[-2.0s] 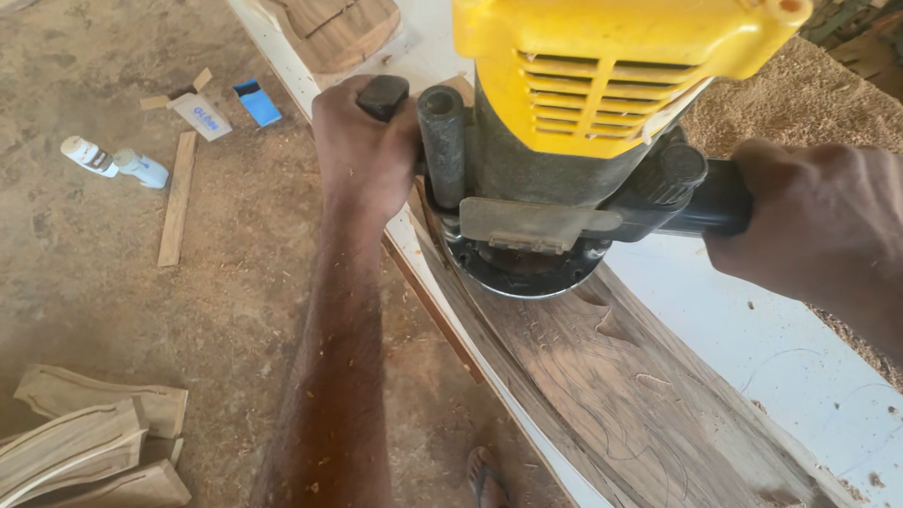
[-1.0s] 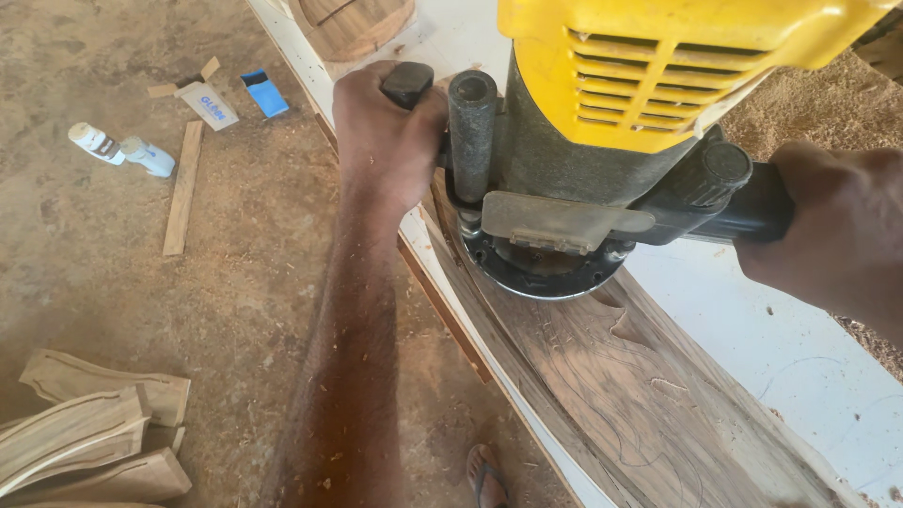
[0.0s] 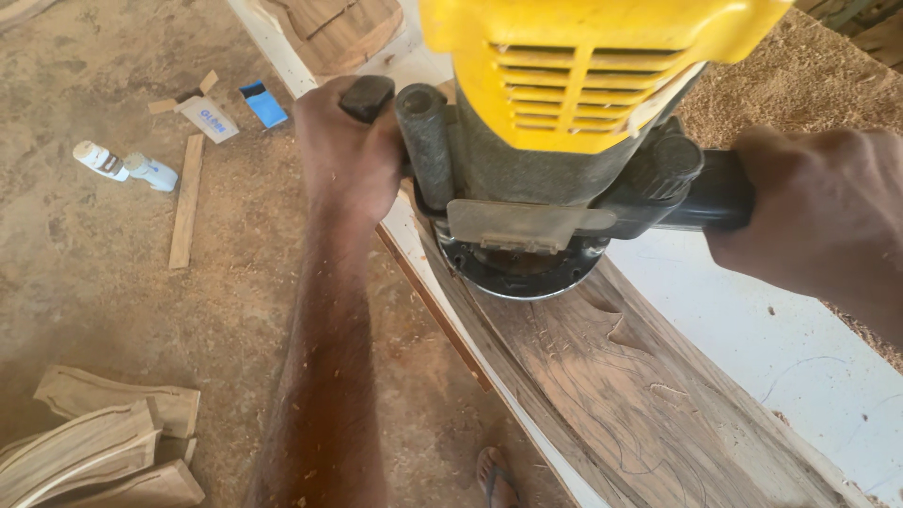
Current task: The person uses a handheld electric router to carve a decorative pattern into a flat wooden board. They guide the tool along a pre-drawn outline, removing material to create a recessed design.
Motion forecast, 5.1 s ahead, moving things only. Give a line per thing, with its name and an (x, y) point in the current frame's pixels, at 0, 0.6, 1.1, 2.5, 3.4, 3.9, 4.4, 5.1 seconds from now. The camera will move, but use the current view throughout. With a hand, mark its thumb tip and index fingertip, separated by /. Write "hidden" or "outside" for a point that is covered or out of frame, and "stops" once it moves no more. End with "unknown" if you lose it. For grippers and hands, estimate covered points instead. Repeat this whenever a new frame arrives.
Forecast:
yellow and black electric router: (547, 144) (501, 163) (521, 173) (516, 165) (630, 158) (620, 102) (619, 63) (609, 40)
left hand: (404, 100)/(384, 139) (388, 119)/(371, 152) (399, 116)/(376, 160) (358, 176)/(356, 203) (424, 139)/(422, 140) (430, 93)/(430, 96) (432, 70)/(434, 65) (414, 40)/(411, 51)
right hand: (726, 208)/(747, 193) (715, 218)/(719, 214) (748, 234)/(754, 231) (729, 162)/(734, 152) (798, 216)/(823, 204) (800, 174)/(815, 162) (782, 148)/(803, 137) (753, 123)/(771, 114)

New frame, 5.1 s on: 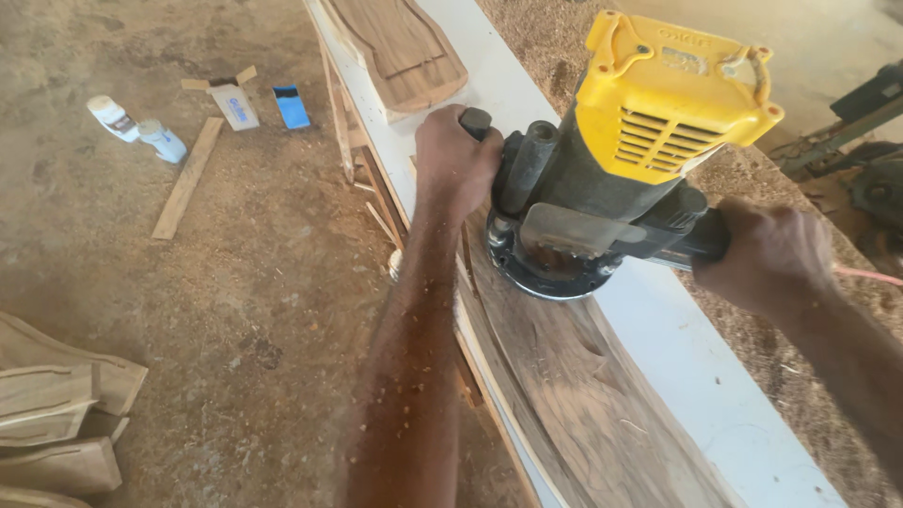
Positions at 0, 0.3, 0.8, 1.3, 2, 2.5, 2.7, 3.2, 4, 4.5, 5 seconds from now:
yellow and black electric router: (621, 167) (616, 171) (615, 156) (603, 156) (600, 161) (610, 158) (613, 155) (614, 162) (628, 144) stops
left hand: (489, 135)/(481, 139) (488, 130)/(481, 132) (490, 118)/(472, 111) (483, 128)/(475, 125) (475, 119)/(464, 113) (480, 126)/(473, 124) (483, 124)/(470, 120) (489, 118)/(477, 117) (492, 115)/(469, 115) (492, 107)/(475, 106) (491, 101)/(474, 101)
right hand: (706, 243)/(718, 239) (705, 252)/(722, 236) (696, 211)/(716, 213) (691, 219)/(702, 206) (698, 213)/(713, 210) (700, 220)/(708, 201) (693, 202)/(709, 194) (704, 219)/(722, 224) (708, 197)/(729, 191) (716, 212)/(735, 206) (720, 223)/(742, 227)

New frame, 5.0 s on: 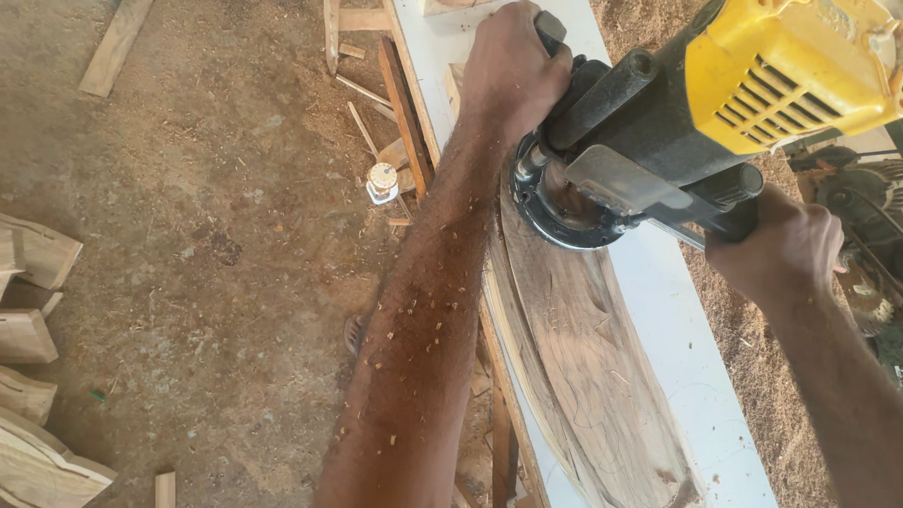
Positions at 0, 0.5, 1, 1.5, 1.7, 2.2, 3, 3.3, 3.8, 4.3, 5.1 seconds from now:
yellow and black electric router: (677, 130) (670, 135) (693, 109) (695, 106) (695, 110) (695, 112) (687, 114) (683, 116) (675, 120) (657, 134) (659, 140)
left hand: (562, 47)/(543, 41) (556, 54)/(546, 46) (567, 58)/(537, 50) (568, 55)/(540, 46) (569, 50)/(542, 42) (567, 42)/(540, 34) (559, 37)/(544, 12) (559, 37)/(543, 19) (560, 39)/(544, 31) (538, 53)/(525, 49) (551, 52)/(540, 49)
right hand: (726, 216)/(744, 224) (718, 228)/(741, 230) (726, 170)/(747, 173) (732, 175)/(752, 173) (726, 186)/(751, 179) (728, 197)/(752, 192) (725, 214)/(745, 207) (719, 213)/(743, 210) (712, 225)/(745, 223) (716, 216)/(730, 217) (707, 234)/(725, 215)

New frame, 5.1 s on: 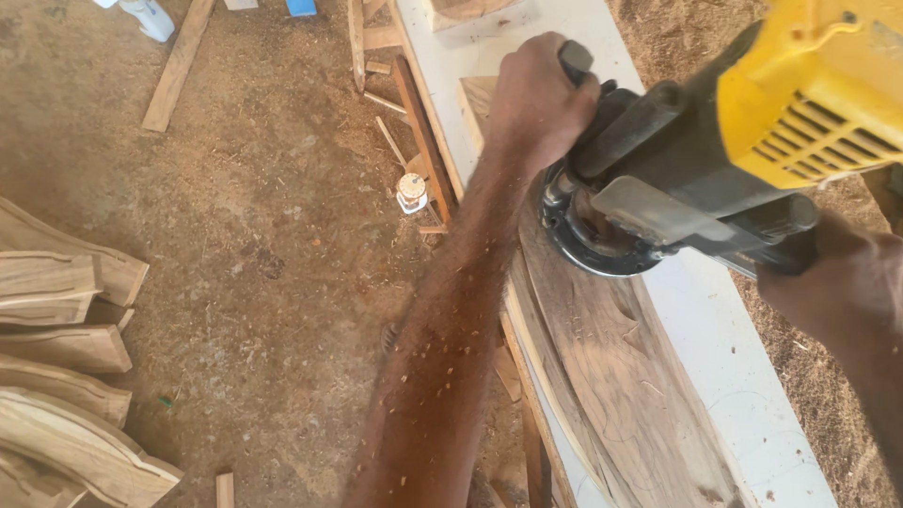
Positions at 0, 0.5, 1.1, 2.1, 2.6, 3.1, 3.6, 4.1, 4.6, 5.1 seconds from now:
yellow and black electric router: (708, 158) (711, 148) (704, 164) (723, 171) (689, 88) (665, 25) (657, 105) (661, 101) (654, 103) (653, 101)
left hand: (587, 82)/(575, 79) (590, 72)/(575, 68) (581, 83)/(568, 79) (597, 84)/(587, 88) (571, 9)/(558, 5) outside (569, 46)/(557, 38) (561, 54)/(551, 52) (553, 55)/(544, 52) (554, 56)/(545, 51)
right hand: (769, 249)/(789, 228) (765, 229)/(785, 227) (775, 244)/(798, 245) (770, 282)/(783, 252) (743, 189)/(758, 172) (718, 143)/(740, 125) (707, 174)/(725, 181) (723, 169)/(738, 168) (717, 160)/(735, 160) (726, 157)/(741, 166)

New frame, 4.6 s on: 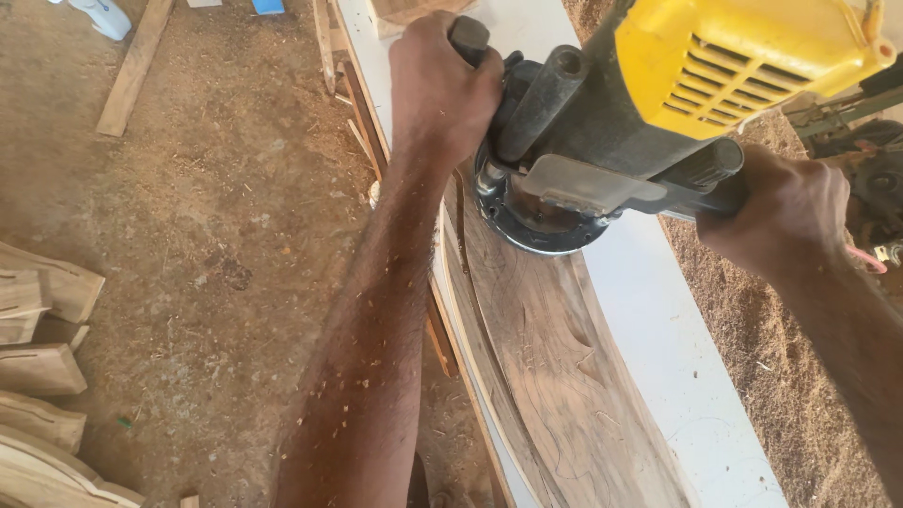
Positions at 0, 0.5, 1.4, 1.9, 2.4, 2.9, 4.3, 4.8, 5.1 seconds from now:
yellow and black electric router: (629, 116) (627, 113) (641, 106) (649, 106) (642, 106) (637, 111) (601, 130) stops
left hand: (487, 52)/(476, 47) (490, 52)/(479, 46) (519, 36)/(509, 37) (538, 22)/(517, 42) (525, 30)/(516, 34) (516, 30)/(504, 34) (475, 56)/(466, 50) (460, 57)/(450, 43) (453, 60)/(443, 51)
right hand: (712, 187)/(734, 187) (723, 182)/(741, 194) (709, 219)/(730, 223) (705, 234)/(733, 244) (703, 222)/(730, 234) (705, 219)/(728, 228) (671, 222)/(691, 208) (673, 211)/(683, 181) (672, 193)/(674, 152)

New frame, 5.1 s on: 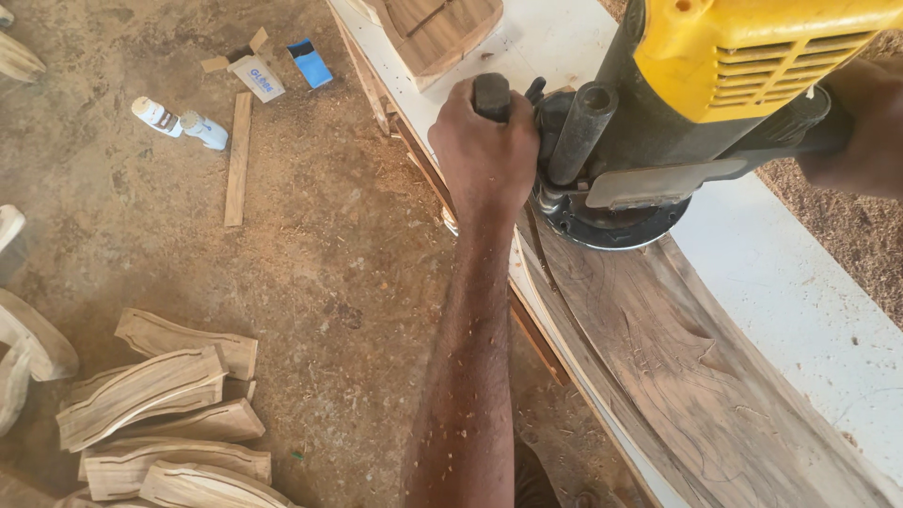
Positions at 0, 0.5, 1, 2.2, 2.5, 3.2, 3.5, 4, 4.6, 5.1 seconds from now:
yellow and black electric router: (689, 106) (692, 106) (698, 102) (701, 72) (673, 74) (679, 68) (678, 87) (707, 85) (722, 103) (711, 80)
left hand: (510, 95)/(497, 88) (505, 99)/(499, 105) (505, 115)/(508, 129) (523, 55)/(519, 57) (512, 58)/(509, 71) (517, 58)/(515, 61) (514, 72)/(513, 75) (533, 62)/(522, 58) (551, 71)/(545, 74) (548, 56)/(542, 56)
right hand: (796, 144)/(785, 98) (808, 104)/(785, 68) (817, 75)/(794, 54) (840, 119)/(874, 104) (844, 143)/(858, 126) (839, 139)/(852, 119) (845, 157)/(856, 139) (861, 150)/(877, 140) (877, 168)/(900, 167) (868, 146)/(880, 144)

